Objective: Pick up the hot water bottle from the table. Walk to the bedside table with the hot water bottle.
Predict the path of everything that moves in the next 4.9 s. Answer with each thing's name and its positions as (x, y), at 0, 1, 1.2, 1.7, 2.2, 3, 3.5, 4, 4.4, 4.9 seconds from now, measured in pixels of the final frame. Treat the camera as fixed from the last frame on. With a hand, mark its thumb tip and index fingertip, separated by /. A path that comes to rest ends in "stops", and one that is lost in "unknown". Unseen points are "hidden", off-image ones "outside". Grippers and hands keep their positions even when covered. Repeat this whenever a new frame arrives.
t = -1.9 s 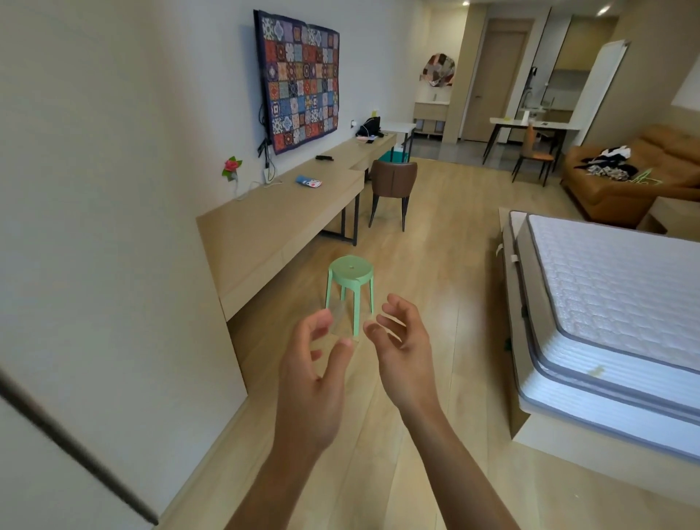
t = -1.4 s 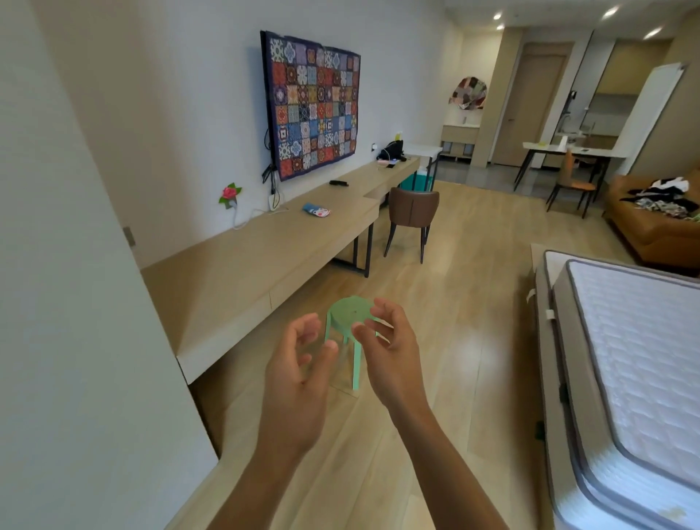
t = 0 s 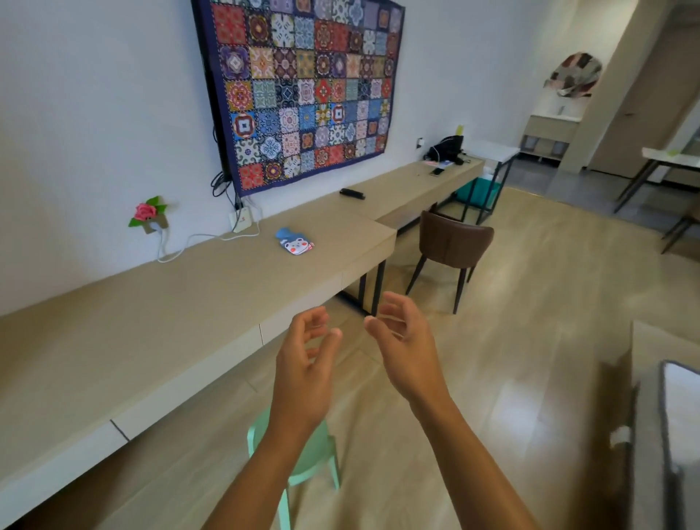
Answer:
blue hot water bottle with bear print: (294, 243) (294, 243) (294, 243) (294, 243) (294, 243) (302, 237) (341, 205) (424, 183) (497, 188) (557, 197)
left hand: (336, 328)/(332, 310) (369, 199)/(367, 196) (365, 194)/(364, 193) (325, 203)/(326, 206) (301, 226)/(298, 232) (299, 228)/(298, 237) (332, 206)/(334, 205) (405, 179)/(407, 180) (473, 181)/(475, 181) (539, 184)/(542, 186)
right hand: (368, 317)/(382, 291) (377, 201)/(376, 197) (371, 196)/(371, 194) (334, 203)/(334, 203) (309, 224)/(310, 226) (309, 227)/(308, 228) (348, 198)/(349, 202) (430, 182)/(429, 176) (502, 186)/(502, 183) (562, 193)/(564, 192)

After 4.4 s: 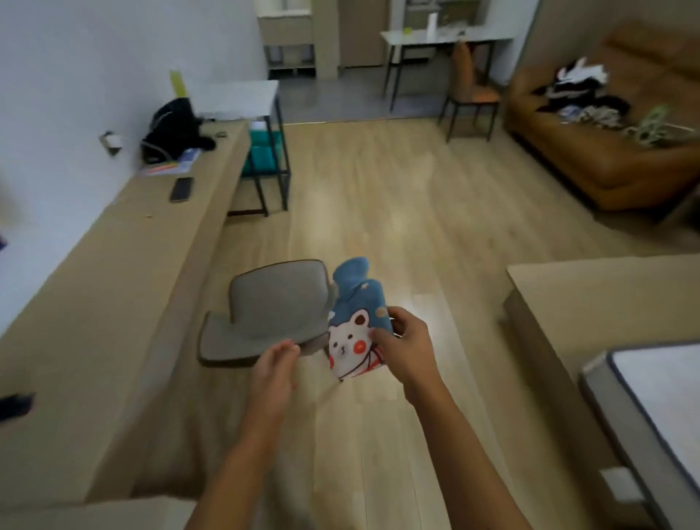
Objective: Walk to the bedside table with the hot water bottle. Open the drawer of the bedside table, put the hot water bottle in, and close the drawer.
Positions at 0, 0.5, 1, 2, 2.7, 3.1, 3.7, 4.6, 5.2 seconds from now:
blue hot water bottle with bear print: (358, 321) (460, 251) (511, 183) (548, 109) (632, 85) (680, 91) outside outside outside
left hand: (293, 348)/(297, 341) (416, 234)/(419, 231) (468, 161)/(473, 159) (524, 80)/(526, 83) (609, 63)/(611, 66) (669, 62)/(672, 64) outside outside outside
right hand: (376, 332)/(369, 317) (474, 246)/(474, 238) (520, 176)/(524, 170) (554, 100)/(558, 97) (636, 77)/(643, 72) (684, 80)/(689, 79) outside outside outside

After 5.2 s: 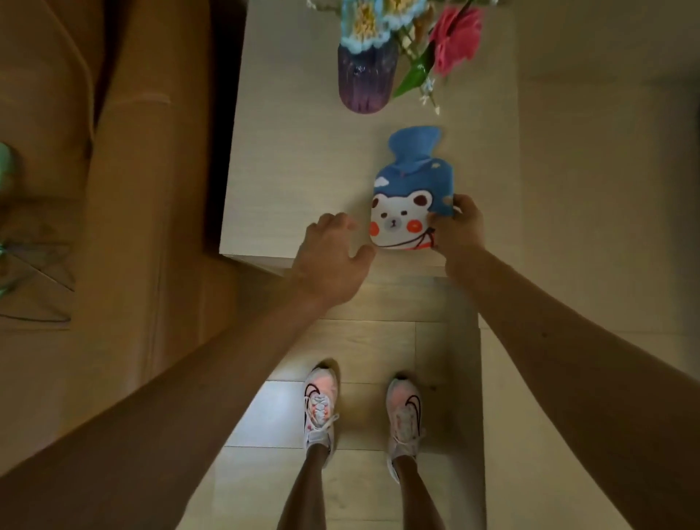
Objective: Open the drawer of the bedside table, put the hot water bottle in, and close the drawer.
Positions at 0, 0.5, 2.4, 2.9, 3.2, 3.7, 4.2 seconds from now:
blue hot water bottle with bear print: (412, 195) (411, 193) (411, 193) (411, 193) (411, 193) (415, 195) (502, 314)
light wooden bedside table drawer: (377, 272) (377, 272) (369, 345) stops
left hand: (369, 246)/(354, 223) (380, 278)/(369, 250) (389, 336)/(367, 250) (398, 304)/(373, 245) (396, 287)/(378, 242) (389, 282)/(369, 250) (393, 314)/(380, 286)
right hand: (432, 223)/(434, 205) (421, 290)/(427, 279) (398, 375)/(377, 368) (421, 310)/(412, 303) (420, 233)/(443, 218) (423, 228)/(432, 214) (528, 296)/(537, 271)

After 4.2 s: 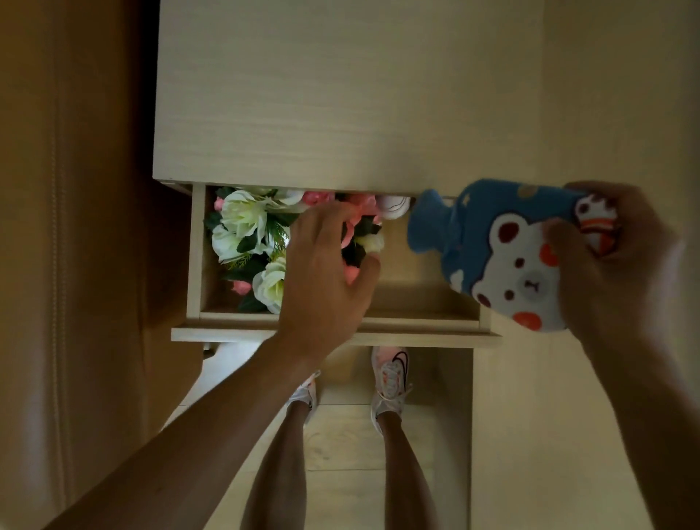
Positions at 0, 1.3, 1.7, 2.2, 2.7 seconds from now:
blue hot water bottle with bear print: (514, 249) (404, 272) (412, 274) stops
light wooden bedside table drawer: (377, 301) (377, 301) (377, 301) (338, 293) (335, 231)
left hand: (376, 251)/(360, 216) (422, 306)/(397, 267) (391, 347)/(365, 304) (289, 335)/(239, 338) (294, 256)/(248, 245)
right hand: (556, 219)/(571, 186) (418, 305)/(418, 238) (421, 341)/(450, 298) (374, 348)/(399, 329) (383, 277)/(425, 249)

